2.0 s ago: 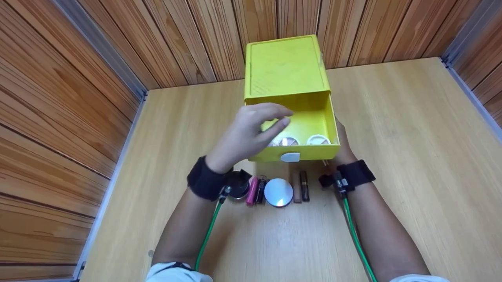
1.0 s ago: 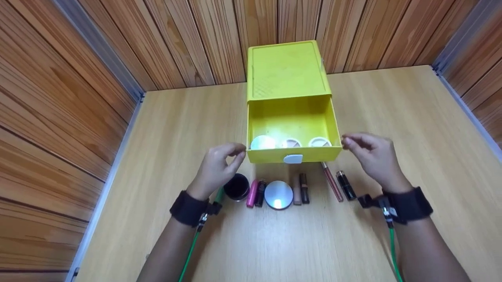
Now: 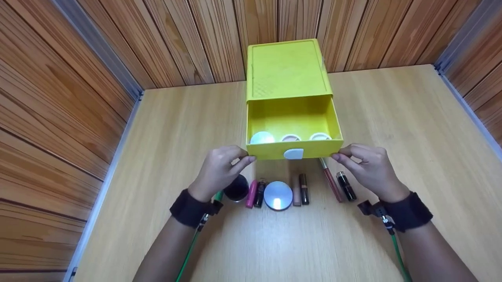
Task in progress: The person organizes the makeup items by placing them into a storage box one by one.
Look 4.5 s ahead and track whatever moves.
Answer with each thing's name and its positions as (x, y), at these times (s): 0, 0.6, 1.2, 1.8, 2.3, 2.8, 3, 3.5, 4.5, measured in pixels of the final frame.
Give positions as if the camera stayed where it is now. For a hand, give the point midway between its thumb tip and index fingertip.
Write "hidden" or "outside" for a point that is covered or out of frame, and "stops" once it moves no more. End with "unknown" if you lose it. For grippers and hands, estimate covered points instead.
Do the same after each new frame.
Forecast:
yellow plastic drawer with white handle: (293, 130) (292, 125) (290, 116) (290, 111) stops
yellow plastic drawer with white handle: hidden hidden (287, 127) (287, 127) (287, 127) (287, 127) (287, 126) (287, 129) (288, 141)
left hand: (256, 161) (257, 146) (257, 130) (257, 121) (257, 119) (256, 119) (256, 118) (256, 119) (252, 121)
right hand: (337, 159) (335, 145) (332, 128) (331, 119) (330, 117) (306, 130) (298, 130) (294, 132) (299, 163)

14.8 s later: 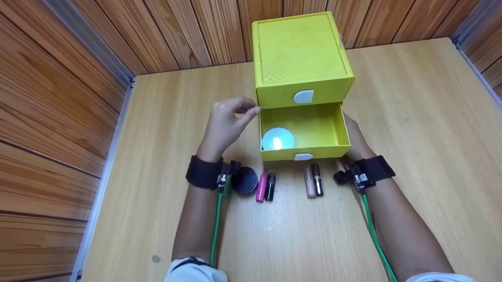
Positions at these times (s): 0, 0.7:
left hand: (262, 109) (257, 131)

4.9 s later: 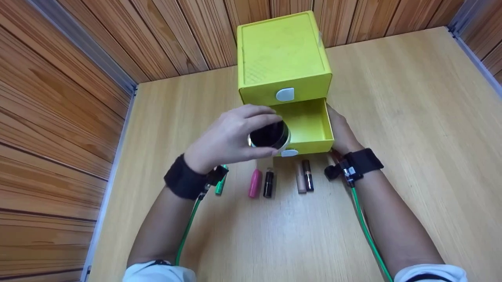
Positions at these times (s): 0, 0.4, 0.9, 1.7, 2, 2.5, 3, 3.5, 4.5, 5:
round black-lidded jar: (270, 134) (284, 117) (306, 113) (313, 122) (313, 126) (313, 128) stops
left hand: (283, 137) (299, 119) (321, 115) (328, 124) (322, 130) (322, 133) (324, 136) (324, 130) (256, 143) (255, 161)
right hand: (316, 112) (315, 113) (314, 113) (314, 115) (313, 116) (313, 118) (313, 116) (312, 116) (334, 113) (337, 154)

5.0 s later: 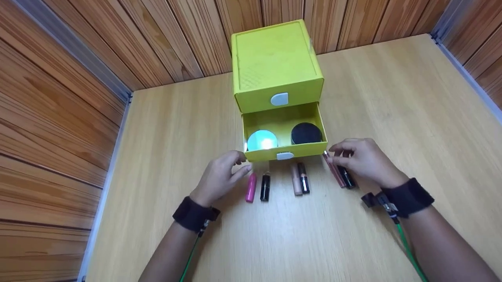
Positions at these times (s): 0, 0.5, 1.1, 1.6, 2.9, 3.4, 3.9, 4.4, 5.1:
yellow plastic drawer with white handle: (284, 133) (282, 132) (281, 122) (280, 117) stops
yellow plastic drawer with white handle: hidden hidden hidden (282, 133) (279, 132) (280, 135) (283, 142) (283, 148) (284, 151)
left hand: (252, 165) (253, 162) (252, 145) (251, 134) (250, 127) (247, 126) (249, 125) (248, 120) (248, 117)
right hand: (332, 156) (324, 155) (321, 136) (318, 124) (293, 134) (292, 141) (298, 156) (300, 171) (336, 172)

